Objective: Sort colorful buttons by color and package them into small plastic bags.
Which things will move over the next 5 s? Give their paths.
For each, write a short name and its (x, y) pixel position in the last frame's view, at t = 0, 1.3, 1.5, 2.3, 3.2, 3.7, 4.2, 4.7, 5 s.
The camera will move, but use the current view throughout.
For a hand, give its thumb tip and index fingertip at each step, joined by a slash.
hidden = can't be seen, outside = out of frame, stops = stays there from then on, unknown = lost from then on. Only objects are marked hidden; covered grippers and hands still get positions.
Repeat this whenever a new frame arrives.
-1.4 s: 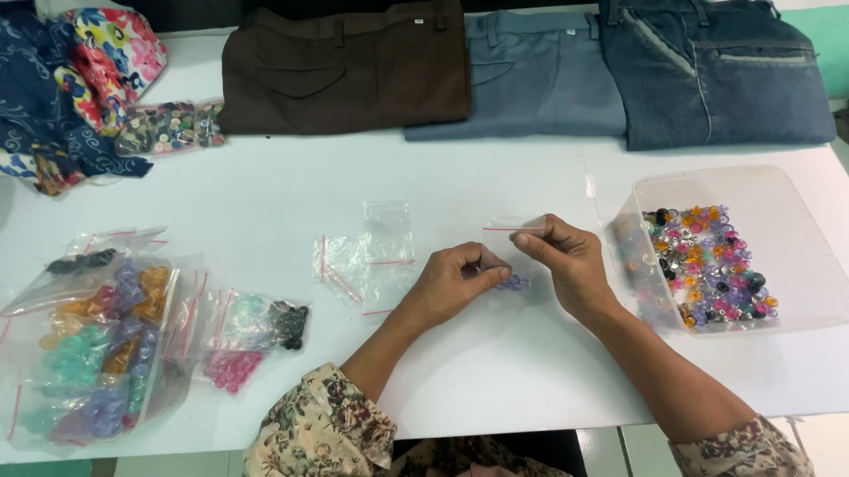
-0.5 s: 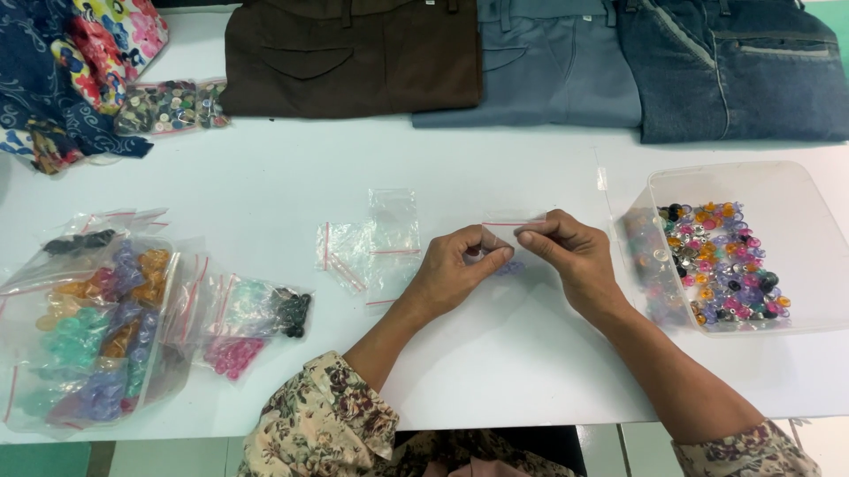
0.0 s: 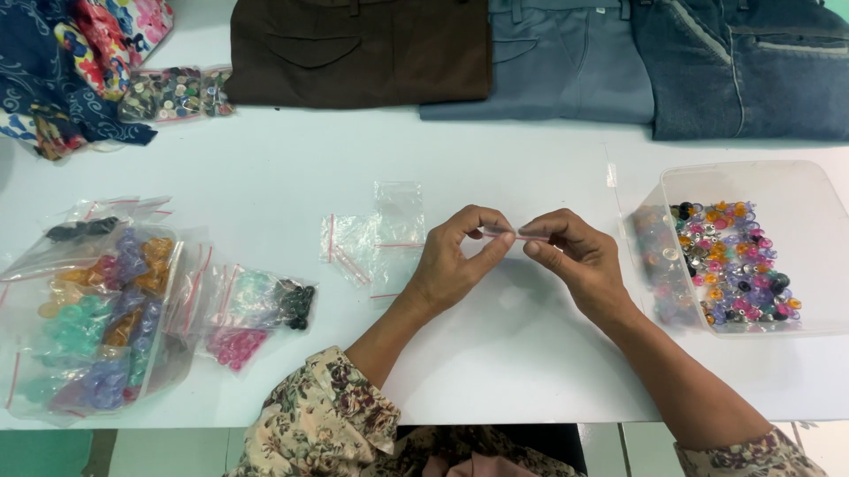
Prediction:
small zip bag of purple buttons: (511, 238) (453, 232) (377, 229) (287, 239) stops
purple button: hidden hidden hidden hidden hidden hidden hidden (753, 236) (699, 222)
left hand: (514, 238)/(510, 232) (425, 230)/(416, 229) (334, 243)/(322, 249) (229, 262)/(205, 267) (717, 266)/(679, 260) (669, 252)/(681, 276) (697, 246)/(700, 244) (738, 234)/(725, 242) (707, 232)/(693, 247)
right hand: (527, 245)/(524, 234) (472, 234)/(471, 227) (382, 224)/(380, 216) (378, 228)/(370, 214) (762, 274)/(746, 268) (778, 294)/(747, 278) (746, 277)/(734, 273) (771, 249)/(765, 228) (711, 251)/(713, 223)

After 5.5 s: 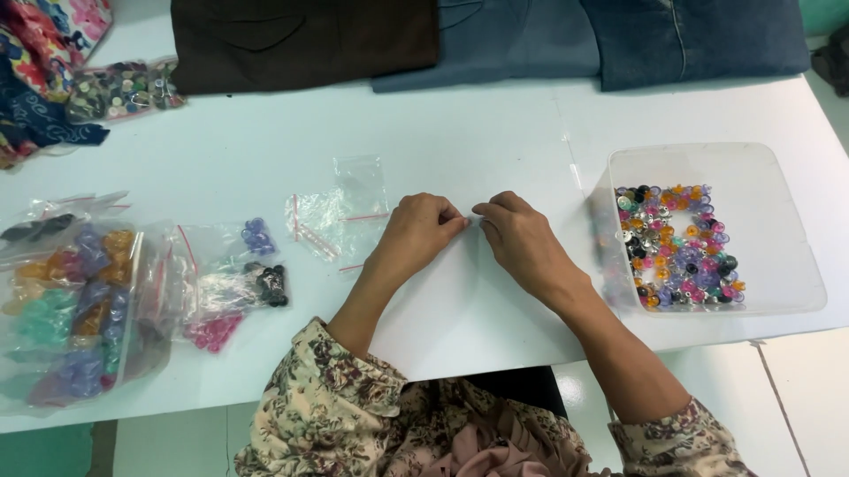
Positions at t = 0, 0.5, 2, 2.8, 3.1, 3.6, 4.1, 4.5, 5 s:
purple button: (475, 217) hidden (489, 228) stops
purple button: hidden hidden hidden (553, 239) (467, 239) stops
purple button: hidden hidden hidden (587, 259) (492, 246) stops
left hand: (466, 223)/(457, 223) (531, 212)/(538, 197) (744, 227)/(720, 241) (552, 245)/(548, 236) (464, 246)/(461, 233) (517, 235)/(516, 219) (667, 275)/(680, 296) (669, 270)/(682, 289) (529, 267)/(522, 260)
right hand: (489, 222)/(479, 210) (567, 249)/(556, 228) (739, 241)/(737, 221) (587, 267)/(586, 252) (500, 254)/(491, 241) (558, 275)/(549, 259) (749, 288)/(736, 296) (745, 284)/(749, 290) (645, 288)/(648, 272)

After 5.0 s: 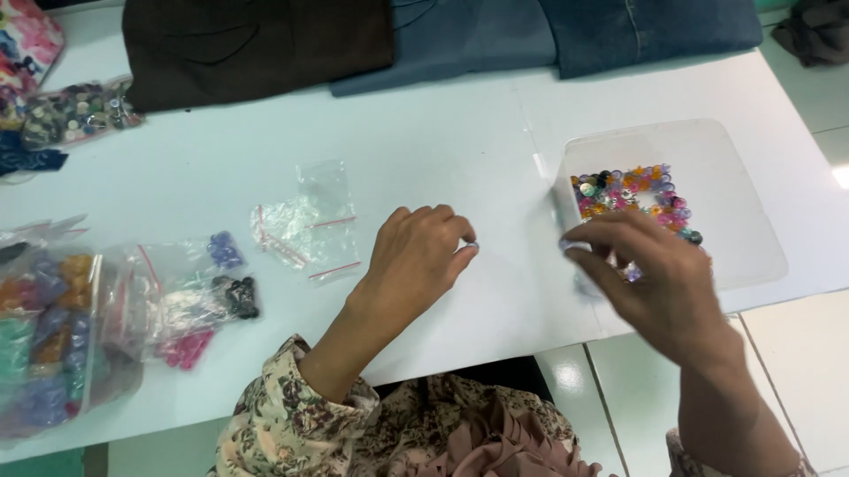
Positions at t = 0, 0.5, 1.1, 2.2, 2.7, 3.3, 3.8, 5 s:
purple button: (472, 246) (421, 249) (416, 257) stops
purple button: (565, 244) (443, 252) (440, 258) stops
purple button: hidden hidden hidden hidden hidden (591, 204) (414, 185) (417, 203)
purple button: hidden hidden hidden hidden hidden (643, 230) (440, 194) (434, 193)
left hand: (472, 249)/(465, 243) (420, 252)/(417, 240) (613, 263)/(614, 284) (635, 219)/(628, 226) (637, 224)/(630, 238) (586, 211)/(598, 200) (417, 188)/(417, 177) (632, 236)/(638, 252)
right hand: (568, 257)/(568, 241) (451, 258)/(443, 242) (718, 277)/(678, 292) (677, 241)/(673, 228) (697, 221)/(699, 211) (645, 243)/(648, 227) (450, 197)/(450, 188) (672, 251)/(698, 264)

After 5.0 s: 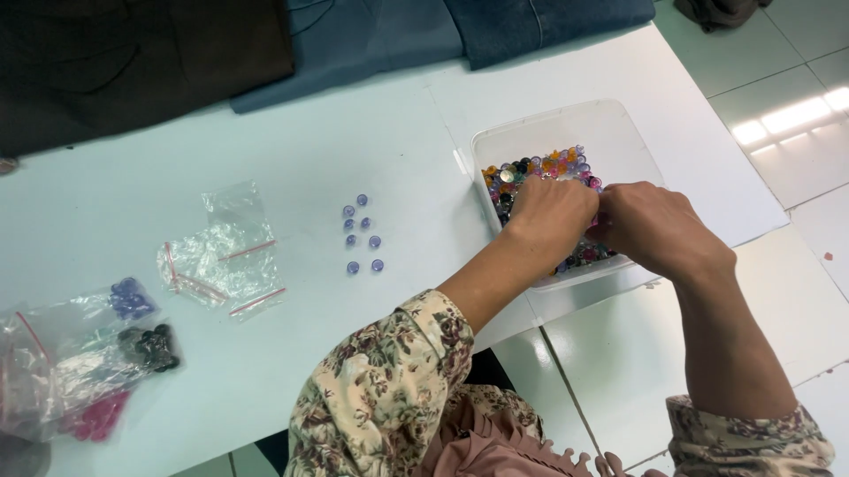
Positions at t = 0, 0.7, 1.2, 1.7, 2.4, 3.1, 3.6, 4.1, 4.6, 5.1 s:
purple button: hidden hidden hidden (433, 209) (361, 289) (359, 294) stops
purple button: hidden hidden hidden (500, 207) (374, 284) hidden hidden hidden hidden hidden
left hand: (564, 214)/(571, 229) (562, 208)/(570, 223) (575, 199)/(583, 216) (436, 212)/(423, 206) (367, 293)/(360, 277) (417, 250)/(412, 242) (541, 188)/(545, 187) (516, 160)/(521, 161) (497, 167)/(504, 164) (487, 179)/(493, 172)
right hand: (598, 225)/(622, 234) (603, 224)/(626, 231) (620, 229)/(634, 230) (521, 198)/(515, 185) (394, 284)/(391, 270) (542, 240)/(543, 220) (592, 170)/(581, 167) (572, 165)/(567, 163) (553, 180)/(555, 172) (550, 180)/(554, 171)

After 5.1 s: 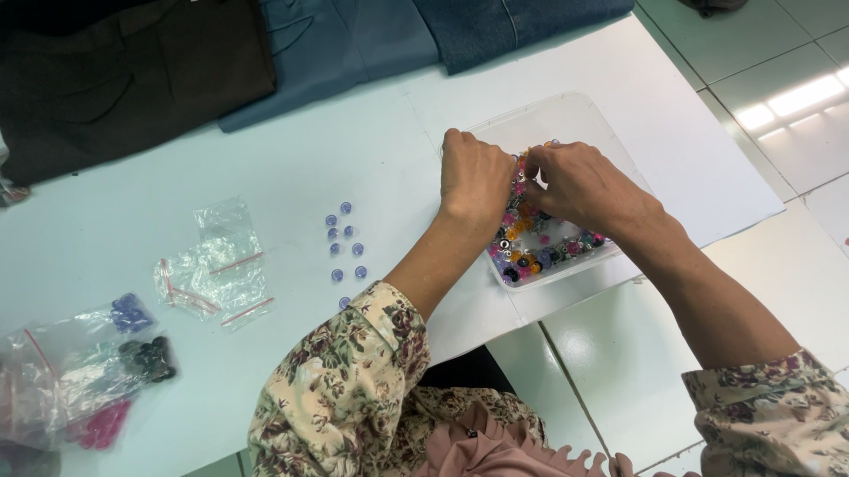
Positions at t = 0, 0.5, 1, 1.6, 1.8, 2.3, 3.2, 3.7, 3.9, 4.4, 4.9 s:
clear zip bag with red seal: (227, 233) (227, 233) (227, 233) (227, 233) (227, 233) (227, 233) (309, 226) (320, 232) (317, 229) (317, 237) (293, 226)
purple button: hidden (465, 153) (325, 209) (323, 216) hidden hidden (331, 228) stops
purple button: hidden (518, 169) (357, 198) (349, 204) (356, 209) (373, 223) stops
left hand: (468, 190)/(474, 183) (450, 154)/(452, 153) (327, 213)/(323, 204) (324, 219)/(321, 208) (269, 227)/(266, 214) (250, 346)/(250, 324) (288, 233)/(283, 227) (304, 237)/(292, 246) (300, 229)/(291, 247) (333, 253)/(296, 201) (304, 243)/(273, 202)
right hand: (528, 188)/(533, 179) (522, 177)/(521, 165) (355, 205)/(353, 195) (344, 211)/(342, 201) (317, 222)/(314, 210) (260, 270)/(262, 263) (319, 219)/(303, 204) (312, 257)/(311, 235) (308, 254)/(311, 231) (312, 247)/(312, 250) (351, 216)/(348, 205)

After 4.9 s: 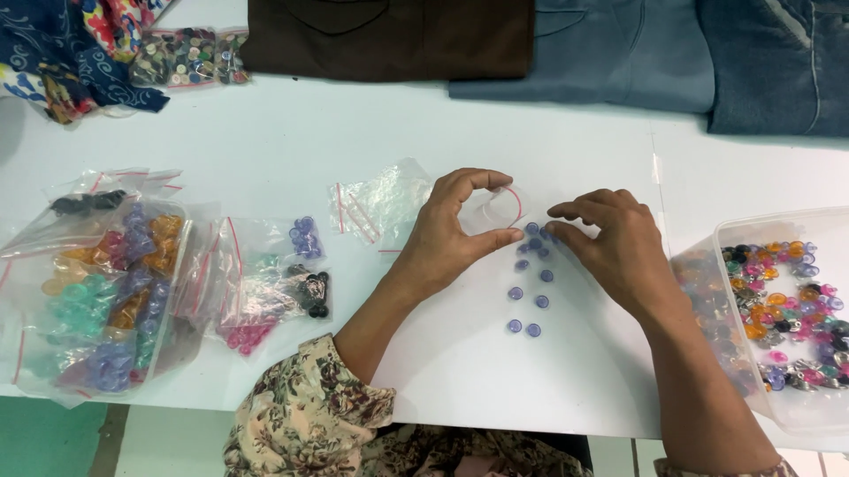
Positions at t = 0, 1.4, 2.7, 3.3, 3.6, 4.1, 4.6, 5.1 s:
purple button: (543, 252) (543, 252) (543, 252) (543, 252) (543, 252) (543, 252) (543, 252) (551, 236)
purple button: (521, 265) (521, 265) (521, 265) (526, 246) (528, 236) (532, 217) hidden hidden
left hand: (520, 240)/(507, 184) (525, 244)/(519, 188) (526, 242)/(521, 188) (516, 225)/(500, 169) (516, 228)/(501, 172) (528, 241)/(523, 188) (523, 232)/(513, 175) (521, 233)/(512, 180)
right hand: (555, 227)/(555, 214) (557, 205)/(553, 189) (537, 215)/(534, 193) (518, 260)/(517, 237) (523, 243)/(519, 232) (538, 218)/(533, 196) (554, 224)/(550, 204) (553, 249)/(542, 230)

